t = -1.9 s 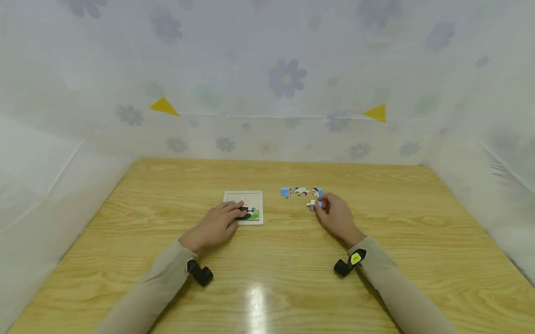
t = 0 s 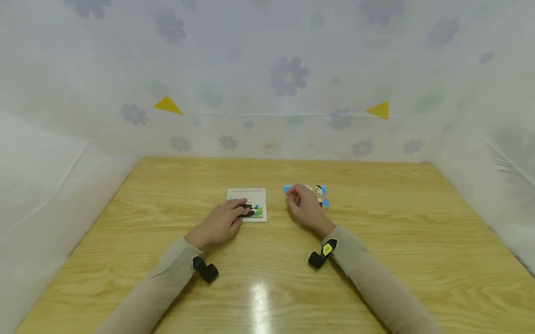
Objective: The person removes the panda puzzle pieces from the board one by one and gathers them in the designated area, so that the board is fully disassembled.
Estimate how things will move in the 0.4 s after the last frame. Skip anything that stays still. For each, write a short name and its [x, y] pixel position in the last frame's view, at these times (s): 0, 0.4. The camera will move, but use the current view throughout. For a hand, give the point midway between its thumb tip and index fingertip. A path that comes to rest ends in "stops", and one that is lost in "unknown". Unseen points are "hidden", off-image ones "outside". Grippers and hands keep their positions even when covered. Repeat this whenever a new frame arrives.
right hand: [290, 197] [256, 196]

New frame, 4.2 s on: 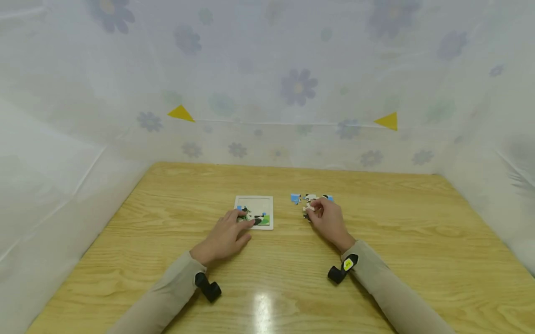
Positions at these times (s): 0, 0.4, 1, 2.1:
right hand: [311, 209] [314, 208] [315, 210] [266, 205]

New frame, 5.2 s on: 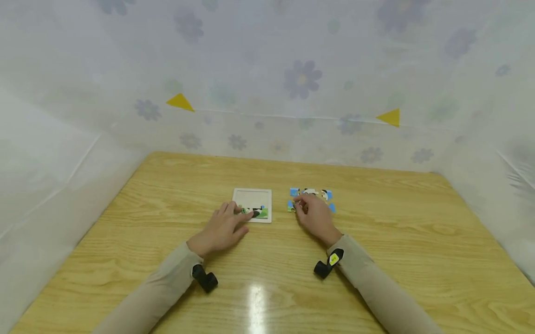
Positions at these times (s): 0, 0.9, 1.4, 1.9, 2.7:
right hand: [297, 203] [298, 204] [289, 204] [266, 209] [263, 212]

